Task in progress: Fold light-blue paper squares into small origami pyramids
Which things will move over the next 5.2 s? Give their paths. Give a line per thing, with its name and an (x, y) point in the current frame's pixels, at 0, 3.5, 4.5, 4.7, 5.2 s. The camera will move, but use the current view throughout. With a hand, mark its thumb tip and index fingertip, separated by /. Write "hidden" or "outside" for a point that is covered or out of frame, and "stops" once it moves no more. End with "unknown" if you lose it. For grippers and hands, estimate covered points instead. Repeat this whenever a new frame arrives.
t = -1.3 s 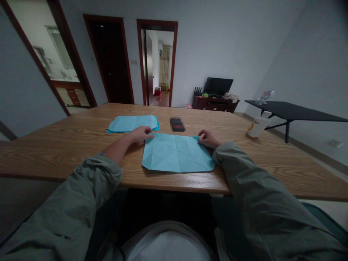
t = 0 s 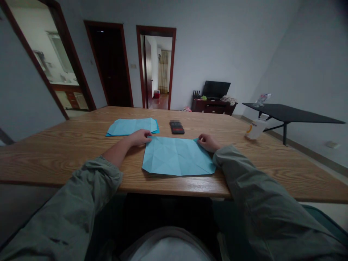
black smartphone: (177, 128) hidden (214, 137) stops
left hand: (152, 141)/(152, 139) (156, 145)/(157, 142) stops

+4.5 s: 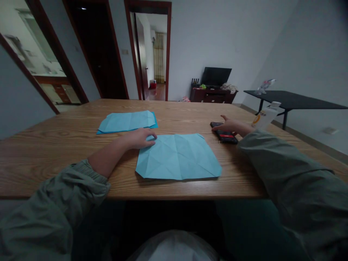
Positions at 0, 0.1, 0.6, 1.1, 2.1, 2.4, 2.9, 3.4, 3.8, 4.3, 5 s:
light-blue creased paper sheet: (178, 156) (178, 156) (178, 155) (177, 155) (176, 154) (175, 154) (181, 156) (171, 153) (170, 155) (173, 153) (174, 152)
left hand: (155, 143)/(157, 139) (156, 143)/(157, 139) (155, 143)/(156, 139) (156, 143)/(156, 139) (169, 162)/(173, 144) (168, 163)/(172, 144) (179, 161)/(180, 144) (165, 144)/(167, 140) (158, 135)/(159, 131) (156, 157)/(163, 148) (159, 163)/(159, 163)
right hand: (212, 130)/(223, 116) (211, 131)/(225, 117) (210, 129)/(224, 120) (215, 118)/(226, 116) (199, 132)/(202, 127) (198, 131)/(199, 127) (196, 124)/(190, 117) (173, 146)/(172, 139) (174, 149)/(172, 141) (176, 147)/(174, 138) (177, 145)/(176, 136)

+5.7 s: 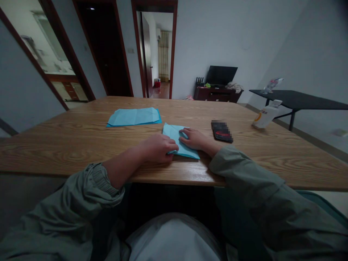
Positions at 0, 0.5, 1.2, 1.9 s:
left hand: (172, 154)/(173, 153) (166, 152)/(167, 152) (167, 158)/(165, 161) (169, 129)/(170, 130)
right hand: (180, 138)/(180, 131) (181, 137)/(181, 130) (163, 138)/(162, 133) (162, 137)/(163, 128)

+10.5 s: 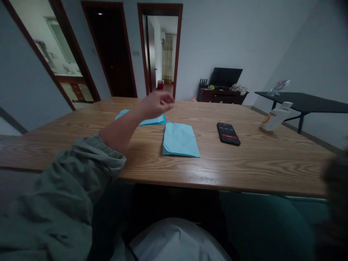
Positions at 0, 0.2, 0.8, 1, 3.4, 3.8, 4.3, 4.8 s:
light-blue creased paper sheet: (180, 140) (181, 141) (181, 138) (181, 134) (179, 135) (186, 134) (184, 135) (181, 135)
left hand: (173, 103)/(173, 103) (172, 128)/(170, 124) (173, 135)/(170, 130) (171, 129)/(166, 113) (182, 116)/(183, 110) (184, 148)/(186, 135) unknown

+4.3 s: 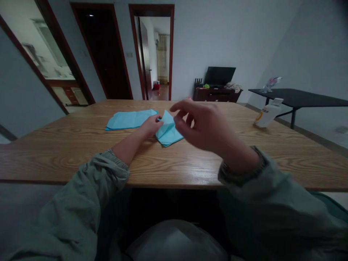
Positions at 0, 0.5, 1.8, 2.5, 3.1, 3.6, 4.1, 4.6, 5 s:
light-blue creased paper sheet: (179, 135) (177, 135) (177, 136) (173, 132) (174, 117) (175, 138) stops
right hand: (178, 123)/(171, 117) (188, 127)/(195, 122) (185, 132)/(192, 132) (180, 124)/(182, 108) (196, 112)/(196, 106) (189, 132)/(187, 126) (184, 137)/(179, 131) (182, 142)/(172, 139) (178, 151)/(173, 137)

